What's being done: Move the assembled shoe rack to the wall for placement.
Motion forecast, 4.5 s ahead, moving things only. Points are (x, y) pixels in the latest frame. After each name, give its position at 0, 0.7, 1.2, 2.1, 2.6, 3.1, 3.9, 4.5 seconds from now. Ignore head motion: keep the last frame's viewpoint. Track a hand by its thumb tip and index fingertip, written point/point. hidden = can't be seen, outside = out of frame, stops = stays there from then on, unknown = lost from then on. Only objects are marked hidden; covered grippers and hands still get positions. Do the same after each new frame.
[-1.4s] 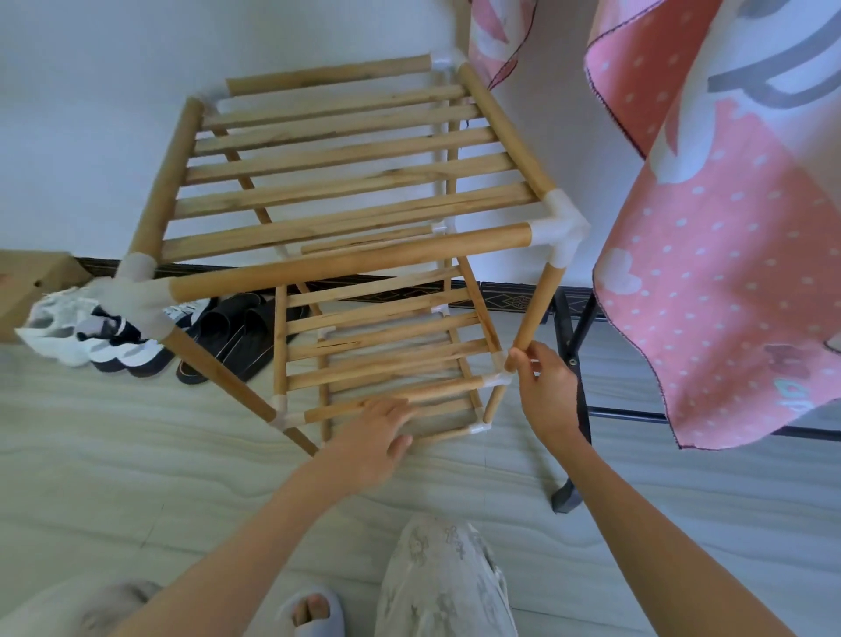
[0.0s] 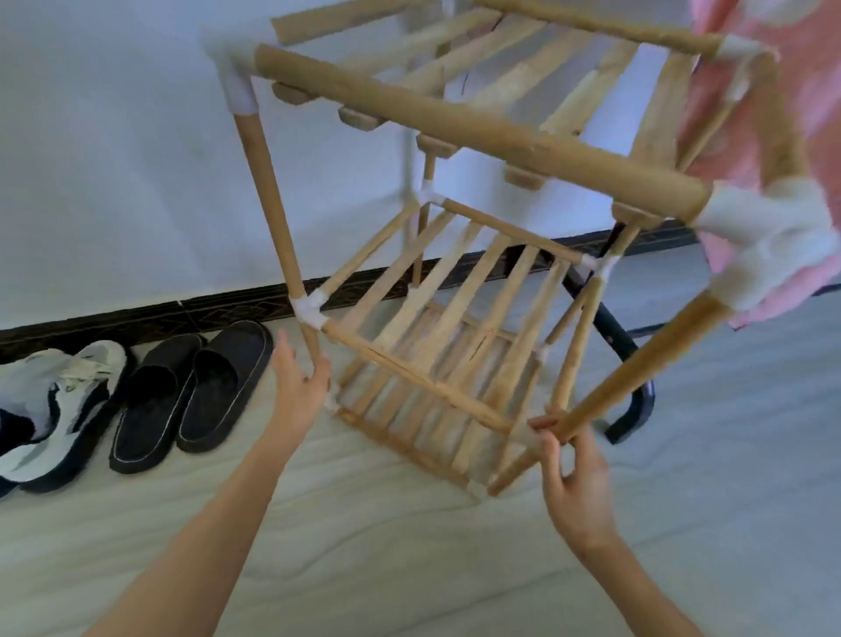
wooden slatted shoe rack: (473, 263) (425, 304) (411, 281) (403, 308) (392, 305) (394, 293) (410, 261) (418, 231)
left hand: (325, 348)/(283, 323) (289, 410)/(287, 399) (329, 401)/(328, 383) (342, 493)/(341, 455) (332, 491)/(340, 446) (289, 445)/(292, 414) (299, 349)/(309, 340) (308, 339)/(317, 334)
right hand: (550, 426)/(534, 422) (589, 399)/(581, 372) (459, 403)/(463, 392) (335, 434)/(339, 431) (331, 444)/(335, 443) (332, 433)/(333, 435) (511, 319)/(528, 308) (501, 334)/(509, 317)

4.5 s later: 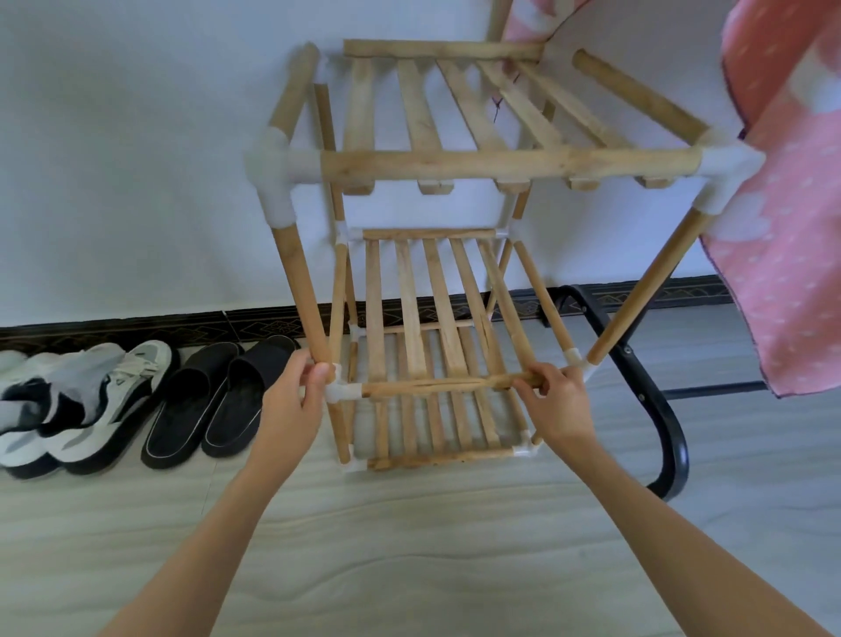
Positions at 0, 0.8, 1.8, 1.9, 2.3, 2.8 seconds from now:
wooden slatted shoe rack: (440, 269) (423, 97) (371, 95) (371, 98) (388, 114) (385, 96)
left hand: (322, 364)/(331, 360) (209, 161)/(235, 192) (146, 117)/(163, 130) (144, 115)/(162, 125) (175, 141)/(199, 163) (168, 122)/(175, 157)
right hand: (516, 379)/(528, 361) (650, 174)/(647, 165) (581, 133)/(574, 150) (583, 132)/(573, 158) (618, 123)/(605, 150) (579, 85)/(584, 127)

